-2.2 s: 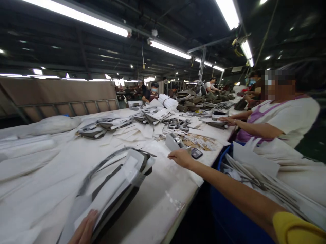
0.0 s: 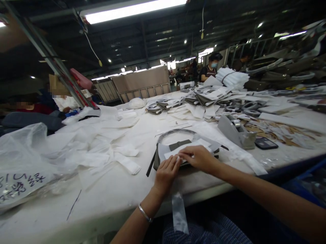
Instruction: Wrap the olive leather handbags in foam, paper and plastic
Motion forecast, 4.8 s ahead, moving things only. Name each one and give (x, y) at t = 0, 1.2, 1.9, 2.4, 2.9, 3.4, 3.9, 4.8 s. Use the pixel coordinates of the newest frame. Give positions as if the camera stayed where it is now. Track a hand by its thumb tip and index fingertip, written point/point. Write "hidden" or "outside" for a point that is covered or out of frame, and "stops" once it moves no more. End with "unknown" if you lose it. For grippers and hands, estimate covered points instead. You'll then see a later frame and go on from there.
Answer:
olive handbag wrapped in foam: (184, 150) (190, 160) (192, 159) stops
thin white foam strip: (179, 211) (168, 149) (168, 159) (171, 163) (172, 171) (172, 175) (171, 175) (170, 184)
left hand: (176, 167)/(182, 159) (178, 174)/(184, 167) (176, 174)/(180, 168) (173, 175)/(177, 170) (171, 173)/(169, 164) (169, 173)/(173, 165) (177, 190)/(174, 167) (169, 176)/(174, 170)
right hand: (179, 156)/(178, 158) (166, 132)/(168, 132) (172, 160)/(164, 161) (174, 165)/(167, 165) (176, 171)/(168, 171) (175, 172)/(173, 172) (175, 176)/(172, 171) (173, 199)/(165, 196)

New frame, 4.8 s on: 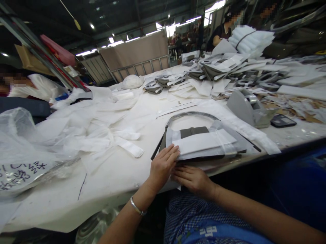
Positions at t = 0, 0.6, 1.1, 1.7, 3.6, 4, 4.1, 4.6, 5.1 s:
thin white foam strip: (176, 166) (184, 181) (178, 160) (176, 148) (181, 148) stops
piece of clear tape: hidden hidden hidden hidden (274, 102) (276, 110) (278, 111) (282, 120) (257, 137)
left hand: (174, 159)/(180, 153) (178, 158)/(182, 153) (177, 157)/(180, 154) (173, 159)/(176, 153) (179, 158)/(193, 150) (178, 159)/(191, 150) (178, 159)/(190, 150) (180, 158)/(190, 150) (182, 160)/(188, 150)
right hand: (180, 180)/(171, 178) (192, 192)/(182, 192) (182, 158)/(176, 160) (175, 144)/(179, 144) (283, 101)/(281, 105) (288, 111)/(285, 113) (289, 112)/(285, 114) (280, 119)/(284, 123) (262, 140)/(258, 139)

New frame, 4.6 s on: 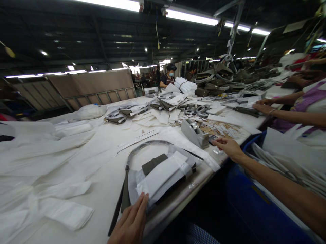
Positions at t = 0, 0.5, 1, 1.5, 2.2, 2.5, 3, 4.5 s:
piece of clear tape: (212, 142) (199, 164) (144, 193) (140, 191) (140, 193) (142, 191) (143, 189) hidden
left hand: (139, 210)/(149, 194) (142, 210)/(147, 194) (144, 212)/(146, 195) (143, 209)/(146, 192) (141, 213)/(145, 197) (141, 213)/(146, 201) (143, 213)/(147, 201) (143, 211)/(142, 199)
right hand: (211, 142)/(214, 143) (203, 166)/(200, 165) (148, 199)/(151, 193) (143, 196)/(144, 193) (142, 205)/(144, 193) (144, 200)/(144, 191) (144, 194)/(143, 184) (163, 195)/(152, 187)

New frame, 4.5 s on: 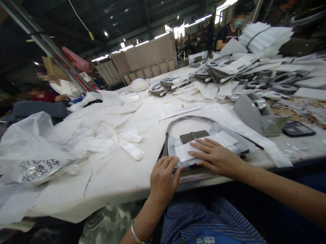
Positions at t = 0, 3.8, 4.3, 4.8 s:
olive handbag wrapped in foam: (201, 145) hidden hidden (203, 131)
coiled wrapped shoulder strap: hidden (282, 82) (305, 70) (257, 83)
right hand: (199, 163)/(189, 153) (278, 85)/(282, 86) outside/(302, 72) unknown

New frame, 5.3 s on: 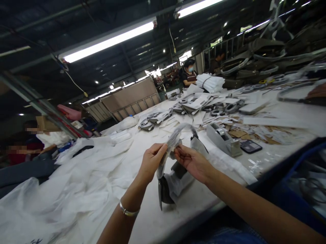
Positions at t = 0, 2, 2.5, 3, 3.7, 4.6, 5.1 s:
olive handbag wrapped in foam: (177, 173) hidden hidden (184, 146) (183, 170) (184, 169) (181, 171)
coiled wrapped shoulder strap: (173, 148) hidden hidden (175, 141) (181, 151) (186, 150) (187, 152)
small brown cardboard strip: hidden hidden (213, 118) (213, 111) (186, 152) (184, 155) (195, 161)
right hand: (179, 145)/(178, 145) (212, 120)/(212, 118) (212, 120)/(213, 118) (215, 109)/(212, 112) (186, 154)/(186, 156) (189, 147)/(193, 159) (198, 148)/(190, 153)

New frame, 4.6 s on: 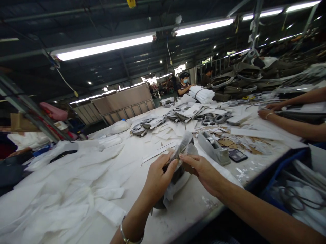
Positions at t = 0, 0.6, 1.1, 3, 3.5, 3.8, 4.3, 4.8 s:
olive handbag wrapped in foam: (176, 178) (174, 180) (178, 179) hidden (195, 154) (194, 154) (187, 167) (182, 169)
coiled wrapped shoulder strap: (179, 157) (180, 159) (185, 160) hidden (183, 153) (182, 153) (180, 152) (174, 157)
small brown cardboard strip: (177, 163) (188, 169) (191, 168) hidden (178, 160) (177, 159) (177, 161) (173, 159)
left hand: (176, 161)/(178, 155) (177, 161)/(180, 155) (182, 166)/(183, 160) unknown
right hand: (182, 155)/(186, 167) (191, 156)/(182, 161) (188, 171)/(181, 162) unknown

